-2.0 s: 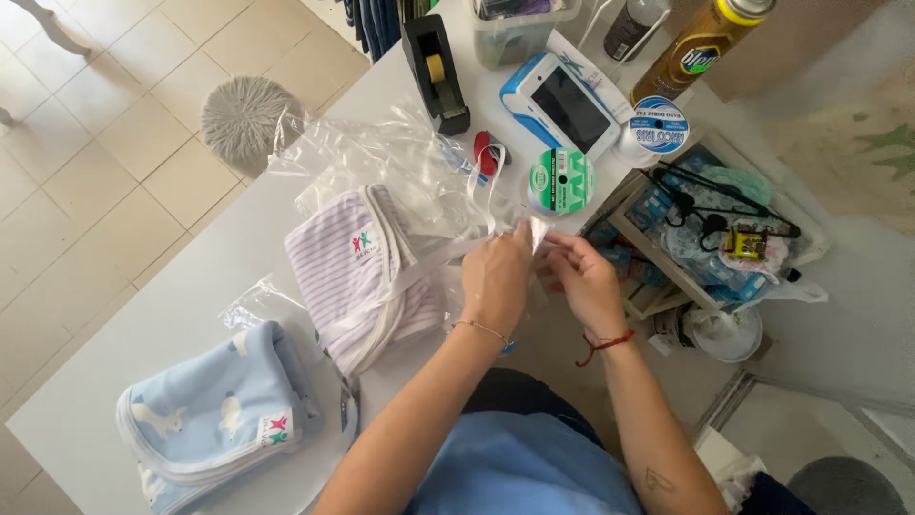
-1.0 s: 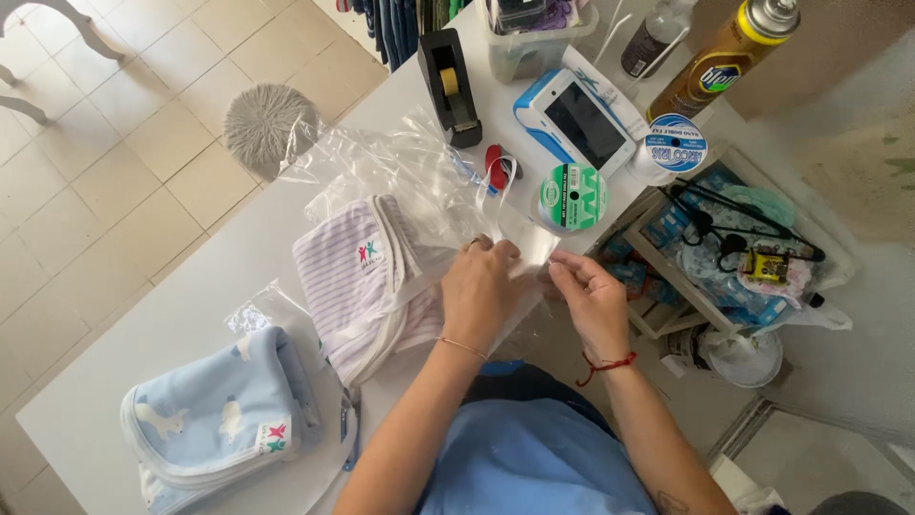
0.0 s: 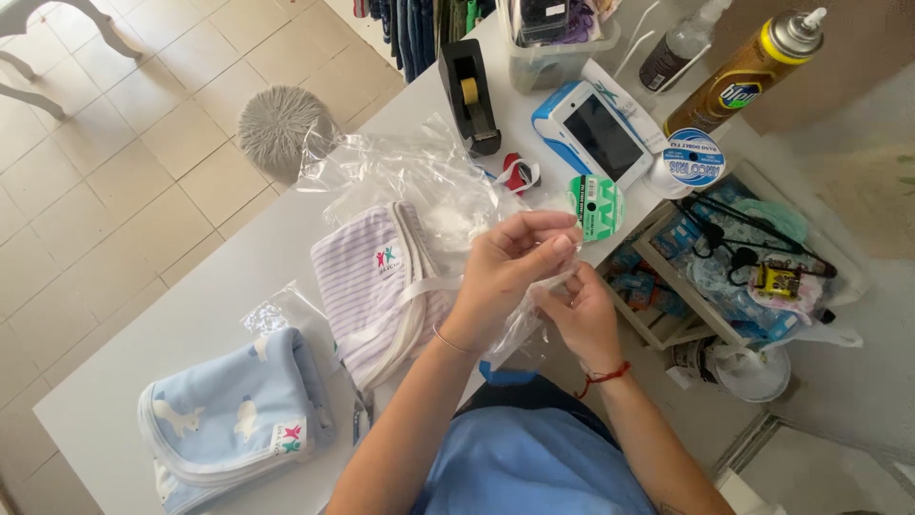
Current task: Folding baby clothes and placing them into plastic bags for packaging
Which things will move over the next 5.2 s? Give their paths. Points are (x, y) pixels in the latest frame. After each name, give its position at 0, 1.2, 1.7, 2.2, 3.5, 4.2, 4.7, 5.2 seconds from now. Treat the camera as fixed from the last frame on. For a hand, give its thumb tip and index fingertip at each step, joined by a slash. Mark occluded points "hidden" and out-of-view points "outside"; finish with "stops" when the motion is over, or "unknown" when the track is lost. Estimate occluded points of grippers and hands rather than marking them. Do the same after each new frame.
light blue animal-print baby blanket: (236, 416) (236, 416) (236, 416) (236, 416) (280, 418) (228, 408) (230, 425) (209, 450)
clear plastic bag: (526, 312) outside outside (79, 506) (88, 457) (61, 455) (43, 467) (46, 461)
left hand: (570, 241)/(567, 218) outside outside outside (170, 494)/(159, 464) outside/(105, 464) outside/(89, 465) outside/(99, 458)
right hand: (530, 285)/(549, 260) outside (128, 492)/(136, 486) (174, 433)/(208, 396) (343, 375)/(347, 385) (267, 378)/(257, 394) (269, 434)/(289, 375) (180, 472)/(137, 415)

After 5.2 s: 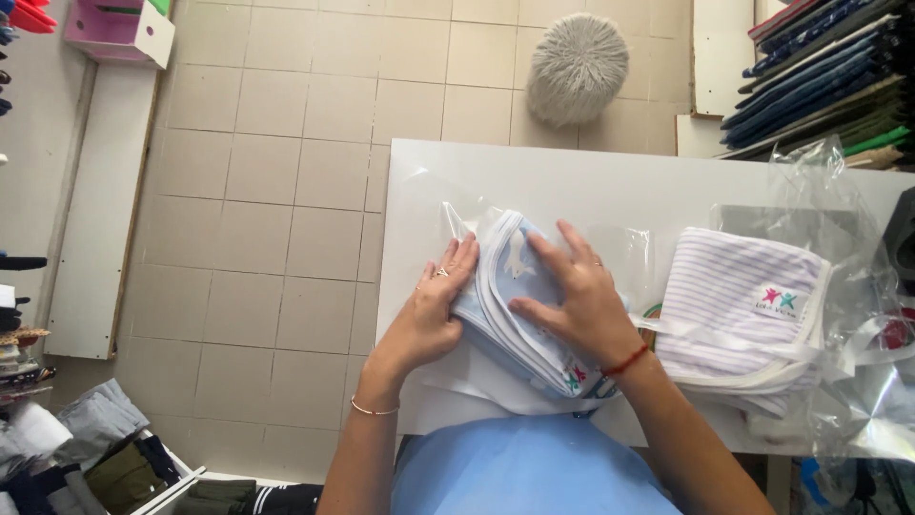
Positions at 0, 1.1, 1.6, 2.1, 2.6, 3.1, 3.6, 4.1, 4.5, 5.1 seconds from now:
light blue animal-print baby blanket: (532, 308) (535, 327) (516, 336) (520, 339) (509, 348) (505, 350) (505, 349) (506, 353) (506, 349) (502, 346)
clear plastic bag: (446, 209) (450, 230) (434, 230) (439, 219) (495, 197) (493, 217) (477, 214) (493, 214) (488, 209) (475, 217)
left hand: (445, 329)/(479, 243) (485, 282)/(506, 267) (434, 318)/(432, 310) (446, 325)/(447, 313) (455, 296)/(462, 282) (440, 301)/(434, 276) (438, 297)/(434, 277) (436, 311)/(437, 299) (444, 307)/(444, 300) (446, 312)/(447, 309)
right hand: (513, 305)/(527, 239) (506, 263)/(502, 217) (513, 271)/(507, 232) (522, 269)/(517, 241) (570, 300)/(560, 291) (557, 290)/(552, 274) (551, 280)/(548, 267) (560, 305)/(556, 299) (522, 336)/(511, 316) (466, 358)/(450, 315)

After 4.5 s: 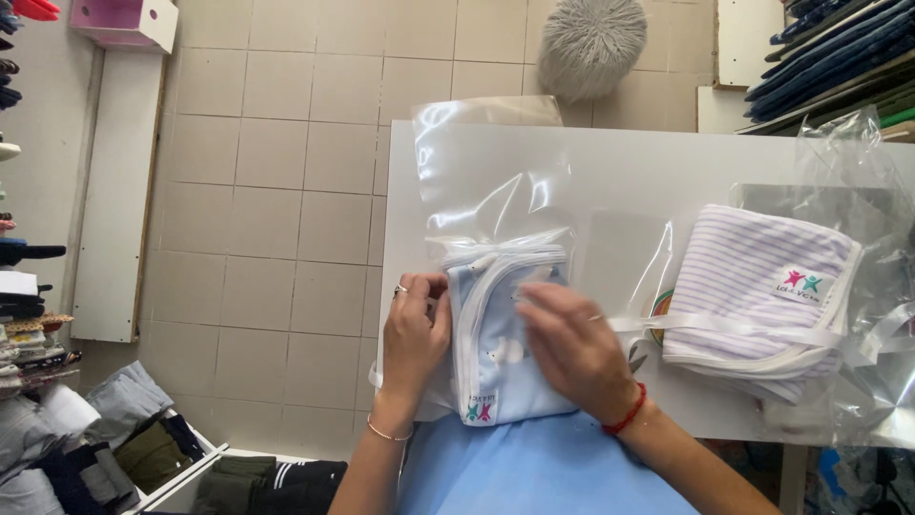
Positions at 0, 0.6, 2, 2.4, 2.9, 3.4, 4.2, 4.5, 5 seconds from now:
light blue animal-print baby blanket: (510, 338) (507, 335) (506, 339) (511, 339) (507, 313) (509, 276) (507, 229) (509, 217) (503, 266)
clear plastic bag: (492, 193) (478, 201) (475, 210) (500, 284) (506, 301) (509, 276) (506, 229) (508, 221) (502, 277)
left hand: (447, 295)/(447, 287) (448, 301)/(449, 298) (436, 317)/(432, 313) (441, 400)/(441, 398) (438, 379)/(443, 358) (449, 333)/(449, 308) (455, 283)/(462, 267) (448, 273)/(446, 295) (516, 375)/(514, 311)
right hand: (526, 326)/(514, 306) (469, 348)/(452, 304) (564, 293)/(561, 291) (584, 383)/(583, 383) (571, 387)/(567, 371) (547, 348)/(554, 312) (565, 295)/(569, 265) (567, 286)/(570, 291) (565, 358)/(551, 345)

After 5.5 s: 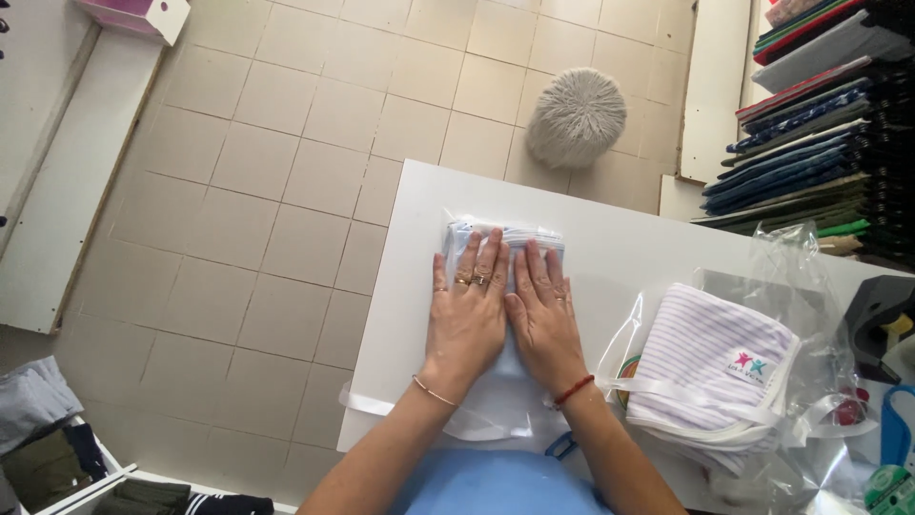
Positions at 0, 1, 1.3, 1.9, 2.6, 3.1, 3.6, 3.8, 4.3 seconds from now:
light blue animal-print baby blanket: (503, 298) (453, 328) (438, 337) (506, 285) (488, 283) (493, 282) (489, 278) stops
clear plastic bag: (502, 315) (471, 341) (461, 340) (506, 268) (485, 308) (494, 306) (492, 301) stops
left hand: (504, 296)/(507, 245) (483, 346)/(505, 305) (475, 314)/(453, 270) (503, 309)/(456, 254) (414, 357)/(468, 344) (526, 312)/(542, 283) (525, 312)/(538, 278) stops
right hand: (506, 295)/(514, 253) (556, 337)/(557, 327) (569, 349)/(556, 372) (547, 347)/(592, 270) (503, 428)/(545, 356) (571, 396)/(570, 401) (530, 371)/(532, 344) (530, 352)/(531, 336) (563, 473)/(574, 488)

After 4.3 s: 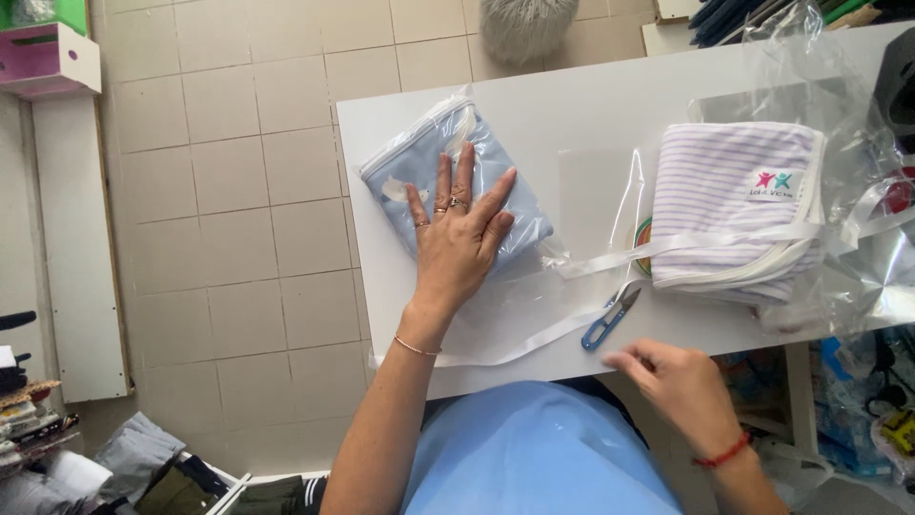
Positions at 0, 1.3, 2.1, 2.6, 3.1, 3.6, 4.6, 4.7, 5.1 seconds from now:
light blue animal-print baby blanket: (456, 189) (459, 201) (474, 216) (474, 216) (474, 216) (479, 218) (480, 208) (480, 210) (485, 203)
clear plastic bag: (467, 212) (471, 221) (480, 220) (480, 231) (481, 234) (481, 229) (479, 206) (479, 208) (483, 200)
left hand: (510, 213)/(513, 173) (525, 227)/(530, 189) (507, 325)/(524, 299) (473, 327)/(471, 339) (454, 338)/(464, 339) (459, 332)/(475, 323) (420, 269)/(424, 269) (419, 264)/(422, 272) (403, 264)/(408, 252)
right hand: (607, 357)/(622, 367) (606, 304)/(621, 273) (610, 299)/(580, 290) (578, 289)/(546, 297) (589, 316)/(576, 310) (559, 308)/(545, 304) (554, 254)/(540, 260) stops

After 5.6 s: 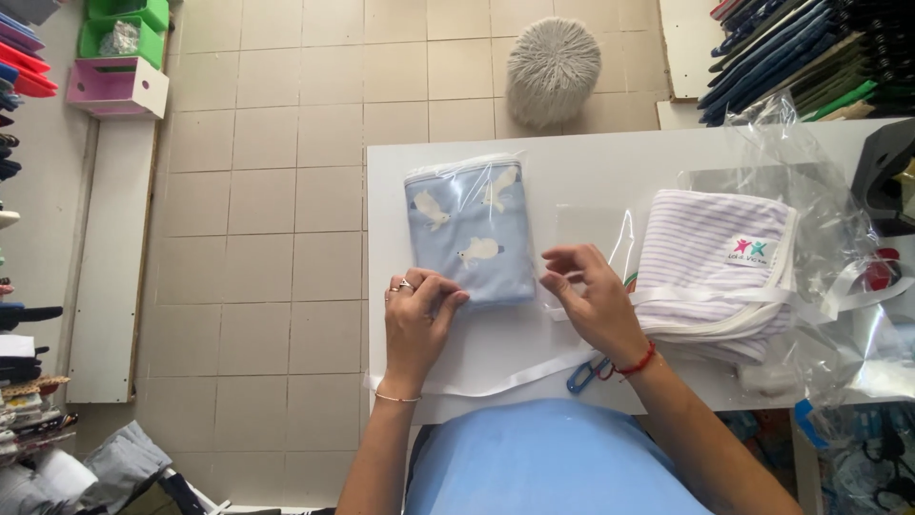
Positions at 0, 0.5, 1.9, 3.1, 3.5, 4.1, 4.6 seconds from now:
light blue animal-print baby blanket: (469, 233) (470, 230) (490, 224) (500, 229) (500, 226) (507, 217) (489, 217)
clear plastic bag: (469, 232) (470, 228) (483, 225) (488, 229) (488, 227) (497, 218) (485, 217)
left hand: (466, 292)/(457, 295) (469, 294)/(463, 297) (521, 279)/(521, 273) (520, 273)/(516, 273) (520, 269)/(518, 268) (526, 262)/(527, 263) (521, 265)/(519, 265)
right hand: (538, 279)/(542, 258) (542, 275)/(538, 274) (561, 263)/(561, 255) outside/(902, 214) outside (847, 240)/(852, 240) outside

